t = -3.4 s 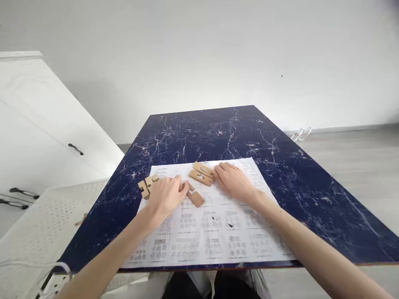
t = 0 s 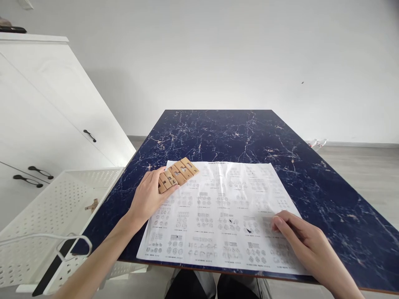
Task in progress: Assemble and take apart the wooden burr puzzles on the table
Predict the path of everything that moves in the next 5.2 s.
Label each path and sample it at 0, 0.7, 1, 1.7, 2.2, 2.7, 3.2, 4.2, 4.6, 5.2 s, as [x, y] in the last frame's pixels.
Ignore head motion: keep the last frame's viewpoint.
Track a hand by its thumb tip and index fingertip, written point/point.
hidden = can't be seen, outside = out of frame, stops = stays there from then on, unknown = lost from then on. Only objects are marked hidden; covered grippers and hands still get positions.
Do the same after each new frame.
thick notched wooden block marked 1: [161, 184] [160, 183] [153, 191] [228, 191] [227, 192] [215, 180] [204, 171] [216, 178] [219, 179] [218, 182]
thick notched wooden block marked 2: [166, 180] [165, 181] [159, 188] [236, 190] [229, 195] stops
thick notched wooden block marked 3: [171, 177] [170, 178] [165, 186] [239, 192] [238, 194] [238, 194] [242, 198] [233, 189] [235, 184] [231, 191]
left hand: [177, 185]/[166, 168] [176, 185]/[163, 169] [170, 194]/[157, 175] [247, 209]/[237, 179] [236, 213]/[230, 179] [222, 189]/[217, 178] [205, 158]/[204, 182] [224, 184]/[225, 187] [225, 182]/[230, 188] [226, 190]/[232, 194]
right hand: [275, 220]/[277, 235] [275, 216]/[278, 233] [276, 216]/[278, 233] [277, 212]/[279, 231] [276, 213]/[278, 230] [247, 206]/[242, 198] [240, 208]/[239, 204] [237, 191]/[235, 199] [234, 186]/[227, 183] [232, 194]/[232, 177]

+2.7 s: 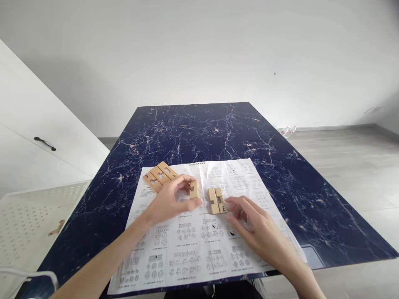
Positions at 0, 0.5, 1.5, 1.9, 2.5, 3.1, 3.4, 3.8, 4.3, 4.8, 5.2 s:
thick notched wooden block marked 1: [194, 192] [181, 185] [196, 191] [199, 193] [198, 196] [200, 195] [200, 195] [202, 201] [207, 211] [207, 211] [191, 183]
thick notched wooden block marked 3: [221, 200] [224, 204] [213, 200] [215, 194] [212, 200] [214, 198] [215, 199] [215, 197] [206, 196] [206, 198] [191, 178]
left hand: [203, 201]/[198, 187] [180, 169]/[183, 195] [204, 197]/[206, 197] [204, 195]/[211, 197] [206, 203]/[213, 205] [205, 198]/[215, 211] [208, 200]/[211, 209] [210, 200]/[215, 207] [217, 228]/[215, 189] [217, 231]/[215, 191] [199, 187]/[193, 168]
right hand: [229, 215]/[224, 205] [223, 217]/[222, 211] [217, 204]/[216, 211] [214, 198]/[207, 194] [213, 205]/[212, 185] [213, 204]/[205, 190] [214, 205]/[209, 192] [216, 199]/[208, 194] [216, 197]/[208, 187] [214, 197]/[202, 200] [212, 206]/[214, 195]

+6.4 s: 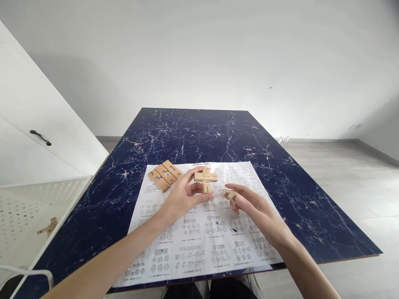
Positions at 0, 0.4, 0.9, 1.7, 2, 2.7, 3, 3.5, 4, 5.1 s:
thick notched wooden block marked 1: [206, 184] [211, 187] [210, 187] [209, 189] [209, 189] [211, 196] [210, 195] [210, 196] [212, 199] [214, 205]
thick notched wooden block marked 2: [231, 196] [239, 189] [236, 190] [236, 206] [232, 207] [229, 199] [219, 197] [220, 197] [214, 199] [213, 200]
thick notched wooden block marked 3: [206, 177] [210, 179] [209, 179] [208, 182] [208, 182] [211, 186] [209, 184] [209, 186] [211, 189] [213, 194]
left hand: [216, 196]/[209, 170] [219, 202]/[212, 172] [219, 201]/[213, 172] [219, 202]/[212, 173] [219, 203]/[213, 173] [222, 211]/[216, 176] [222, 209]/[215, 175] [222, 209]/[215, 178] [222, 210]/[217, 180] [225, 213]/[222, 186]
right hand: [234, 195]/[225, 187] [248, 179]/[230, 190] [245, 177]/[224, 189] [233, 189]/[229, 209] [234, 192]/[221, 192] [240, 190]/[225, 189] [230, 192]/[217, 189] [230, 190]/[215, 188] [223, 193]/[211, 186] [219, 197]/[210, 189]

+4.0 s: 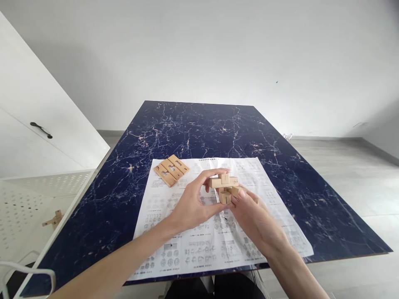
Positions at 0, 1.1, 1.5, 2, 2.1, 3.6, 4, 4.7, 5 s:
thick notched wooden block marked 1: [225, 193] [227, 199] [225, 194] [231, 206] [231, 206] [253, 165] [253, 164] stops
thick notched wooden block marked 2: [231, 192] [229, 194] [227, 187] [232, 199] [232, 197] [256, 158] stops
thick notched wooden block marked 3: [224, 182] [226, 187] [225, 182] [233, 195] [233, 195] [253, 161] [255, 161] stops
left hand: [234, 204]/[228, 174] [236, 207]/[233, 179] [236, 210]/[227, 174] [240, 227]/[236, 188] [242, 227]/[238, 188] [209, 178]/[207, 160] [188, 173]/[172, 153] [187, 172]/[179, 157] [186, 173]/[177, 156]
right hand: [235, 187]/[222, 180] [231, 191]/[220, 182] [234, 194]/[228, 183] [239, 201]/[239, 207] [239, 201]/[244, 211] [258, 163]/[261, 178] [257, 162]/[259, 176] [246, 201]/[259, 216] [246, 203]/[257, 217]

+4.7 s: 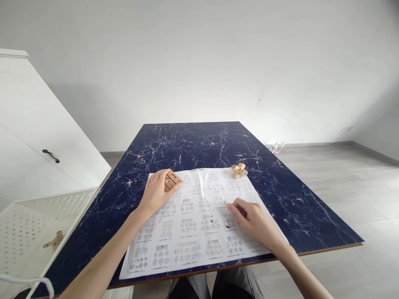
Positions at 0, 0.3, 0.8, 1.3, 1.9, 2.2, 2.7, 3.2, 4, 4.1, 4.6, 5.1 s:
flat wooden slat with closed slot: [175, 178] [174, 177] [182, 181] [208, 200] [215, 205] [214, 203] [211, 187] [200, 172] [200, 169] [201, 167] [198, 165] [195, 167]
flat notched wooden slat marked 1: [170, 182] [169, 181] [175, 185] [200, 203] [206, 206] [205, 202] [199, 194] stops
flat notched wooden slat marked 3: [166, 188] [165, 188] [170, 190] [193, 208] [197, 210] [195, 204] [187, 191] [176, 169] [179, 175] [181, 174] [190, 177] [189, 177]
left hand: [179, 184]/[173, 171] [178, 185]/[171, 170] [184, 189]/[180, 173] [211, 215]/[206, 188] [214, 228]/[209, 189] [208, 220]/[204, 187] [194, 208]/[192, 179] [168, 163]/[184, 167] [186, 176]/[190, 179] [186, 178]/[191, 179] [192, 183]/[194, 194] [192, 183]/[194, 194]
right hand: [228, 205]/[240, 218] [228, 207]/[239, 219] [228, 206]/[238, 220] [229, 206]/[237, 218] [227, 211]/[227, 214] [218, 217]/[214, 208] [215, 199]/[215, 194] [209, 180]/[207, 177] [209, 175]/[211, 182] [210, 173]/[211, 180] [207, 174]/[203, 176] [206, 179]/[199, 172]

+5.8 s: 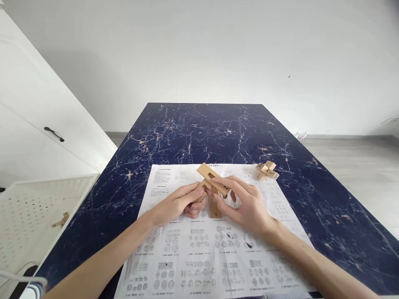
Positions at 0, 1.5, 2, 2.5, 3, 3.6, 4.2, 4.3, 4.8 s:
flat wooden slat with closed slot: [213, 179] [216, 174] [213, 178] [213, 174] [213, 176] [205, 185] [204, 182] [200, 179] [192, 171]
flat notched wooden slat marked 1: [214, 206] [214, 206] [214, 206] [214, 206] [214, 206] [214, 206] [214, 206] [214, 206] [213, 198]
flat notched wooden slat marked 3: [201, 190] [205, 185] [205, 187] [204, 184] [204, 185] [204, 185] [203, 180] [199, 179] [192, 172]
left hand: [207, 190]/[198, 204] [204, 191]/[208, 202] [205, 192]/[209, 204] [206, 188]/[202, 200] [205, 190]/[208, 201] [205, 189]/[202, 202] [203, 185]/[200, 202] [199, 180]/[200, 196] [191, 173]/[196, 186]
right hand: [217, 194]/[209, 182] [224, 188]/[214, 173] [223, 192]/[212, 171] [221, 186]/[213, 178] [221, 189]/[217, 191] [215, 197]/[211, 201] [214, 194]/[211, 192] [213, 196]/[214, 190] [213, 206]/[212, 189]

